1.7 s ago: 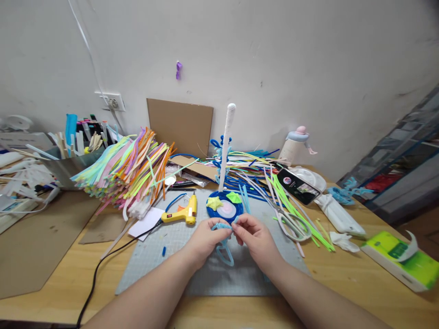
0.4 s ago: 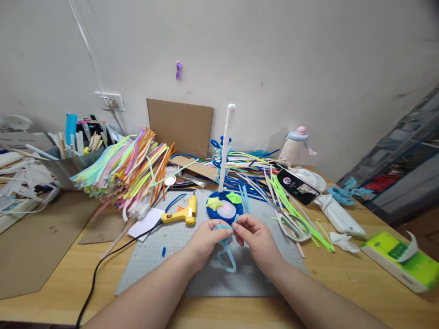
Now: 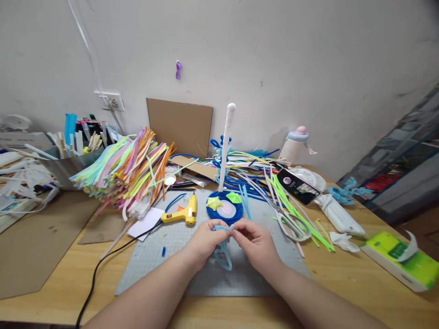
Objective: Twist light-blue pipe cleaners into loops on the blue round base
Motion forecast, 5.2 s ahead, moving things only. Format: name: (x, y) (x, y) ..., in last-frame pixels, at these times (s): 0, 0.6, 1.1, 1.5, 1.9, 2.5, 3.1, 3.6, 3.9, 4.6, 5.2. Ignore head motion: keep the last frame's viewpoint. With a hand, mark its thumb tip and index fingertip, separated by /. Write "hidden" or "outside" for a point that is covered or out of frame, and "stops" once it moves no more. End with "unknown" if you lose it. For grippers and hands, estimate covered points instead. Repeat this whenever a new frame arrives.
looped light-blue pipe cleaner piece: (223, 245) (225, 225) (225, 234) (225, 235) (224, 234) (224, 235) (224, 235) (227, 231) (227, 231) (226, 234) (225, 240)
left hand: (233, 233)/(230, 234) (225, 223)/(227, 223) (230, 223)/(228, 227) (230, 222)/(227, 226) (227, 221)/(225, 224) (227, 224)/(222, 227) (229, 223)/(225, 228) (227, 230)/(231, 224) (225, 229)/(230, 222) (230, 231)/(231, 227) (231, 229)/(225, 222)

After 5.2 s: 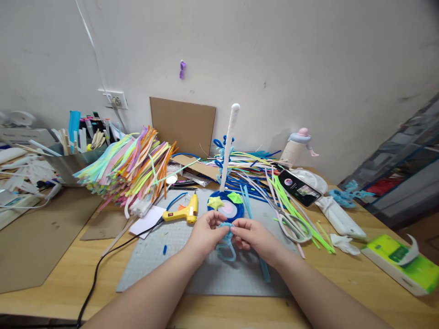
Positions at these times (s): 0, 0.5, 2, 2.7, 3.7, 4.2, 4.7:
looped light-blue pipe cleaner piece: (226, 239) (224, 240) (232, 229) (232, 228) (236, 231) (235, 228) (233, 227)
left hand: (233, 228)/(226, 221) (232, 228)/(227, 221) (234, 225)/(230, 225) (236, 235)/(233, 227) (233, 229)/(233, 232) stops
right hand: (230, 228)/(233, 235) (228, 232)/(235, 238) (234, 221)/(235, 229) (235, 221)/(238, 227) (233, 224)/(233, 231) (234, 221)/(232, 227) (235, 225)/(232, 225)

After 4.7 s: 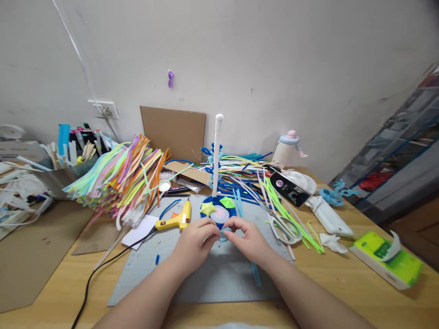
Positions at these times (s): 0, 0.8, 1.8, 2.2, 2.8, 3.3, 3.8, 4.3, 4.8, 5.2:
looped light-blue pipe cleaner piece: (222, 235) (220, 240) (219, 239) (218, 233) (219, 234) (215, 233) (222, 246) (239, 250) (227, 247) (217, 251)
left hand: (218, 235)/(222, 241) (217, 233)/(219, 235) (217, 232)/(217, 232) (219, 230)/(219, 225) (220, 231)/(220, 230) (219, 231)/(218, 233) (227, 242)/(224, 240) (225, 239)/(226, 226) (218, 235)/(215, 238) (218, 232)/(215, 236)
right hand: (225, 232)/(222, 232) (221, 234)/(224, 238) (223, 231)/(226, 235) (226, 225)/(224, 232) (222, 233)/(225, 237) (223, 236)/(224, 237) (229, 229)/(230, 233) (226, 232)/(225, 240) (225, 231)/(216, 245) (220, 243)/(224, 247)

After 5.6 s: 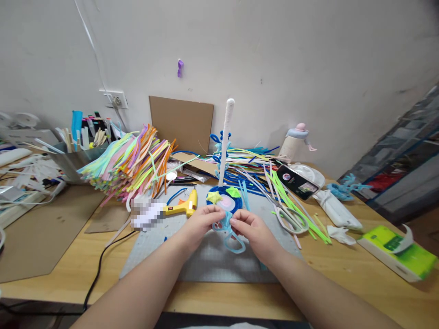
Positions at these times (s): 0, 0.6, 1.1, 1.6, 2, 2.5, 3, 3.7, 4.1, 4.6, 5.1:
looped light-blue pipe cleaner piece: (228, 230) (227, 225) (228, 226) (229, 227) (226, 230) (225, 232) (229, 215) (232, 208) (228, 213) (235, 226) (233, 222)
straight light-blue pipe cleaner: (248, 204) (248, 204) (248, 204) (248, 204) (248, 204) (248, 204) (248, 204) (258, 224) (265, 226) (235, 202) (234, 201)
left hand: (226, 211)/(225, 218) (229, 215)/(223, 218) (227, 214)/(223, 218) (227, 217)/(225, 219) (230, 219)/(227, 219) (227, 221)/(226, 228) (224, 215)/(223, 213) (224, 215)/(225, 206) (222, 214)/(225, 210) (228, 219)/(231, 221) (228, 215)/(228, 216)
right hand: (231, 219)/(235, 227) (227, 221)/(227, 224) (230, 218)/(227, 223) (229, 222)/(233, 227) (229, 222)/(231, 226) (228, 225)/(229, 230) (246, 202)/(243, 202) (252, 201)/(250, 196) (256, 191)/(253, 189) (237, 206)/(232, 208) (239, 206)/(233, 203)

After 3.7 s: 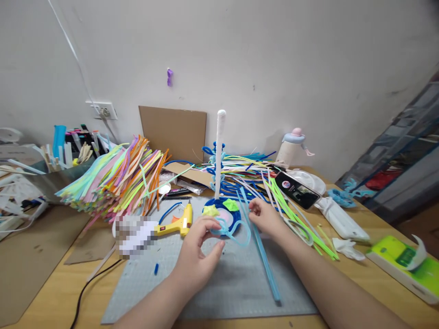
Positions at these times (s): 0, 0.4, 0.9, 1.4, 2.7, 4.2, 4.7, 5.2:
looped light-blue pipe cleaner piece: (229, 232) (226, 236) (234, 253) (231, 248) (232, 254) stops
straight light-blue pipe cleaner: (260, 243) (267, 247) (233, 224) (231, 223) (226, 220) (284, 262) (224, 224) (223, 223)
left hand: (221, 241)/(221, 230) (219, 238)/(222, 233) (226, 244)/(229, 247) (226, 240)/(226, 240) (232, 247)/(229, 236) (226, 245)/(227, 241) stops
right hand: (252, 216)/(249, 210) (255, 205)/(252, 203) (235, 228)/(230, 229) (238, 228)/(231, 224) (232, 247)/(232, 249) (231, 242)/(229, 245) (230, 244)/(226, 244) (231, 244)/(225, 245)

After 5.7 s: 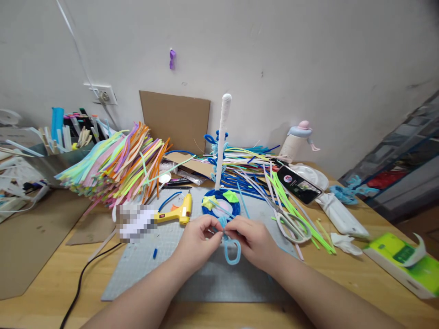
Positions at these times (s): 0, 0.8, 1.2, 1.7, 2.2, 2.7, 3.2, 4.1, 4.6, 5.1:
looped light-blue pipe cleaner piece: (228, 240) (230, 231) (228, 245) (231, 250) (231, 248) (229, 242) (228, 239) (227, 242) (225, 245) (219, 248)
straight light-blue pipe cleaner: (223, 212) (286, 255) (222, 211) (227, 213) (289, 257) (283, 255) (283, 254) (282, 240) (283, 243) (278, 249)
left hand: (223, 233)/(223, 233) (225, 227)/(224, 222) (226, 236)/(227, 233) (225, 242)/(226, 244) (225, 241)/(224, 238) (232, 239)/(226, 234) (227, 231)/(223, 218) (228, 238)/(225, 222) (231, 237)/(225, 225) (230, 238)/(224, 226)
right hand: (230, 233)/(224, 235) (233, 225)/(232, 230) (230, 233)/(227, 238) (229, 237)/(229, 243) (228, 238)/(230, 245) (230, 233)/(227, 238) (228, 237)/(225, 235) (231, 236)/(223, 239) (228, 239)/(224, 242) (223, 243)/(224, 242)

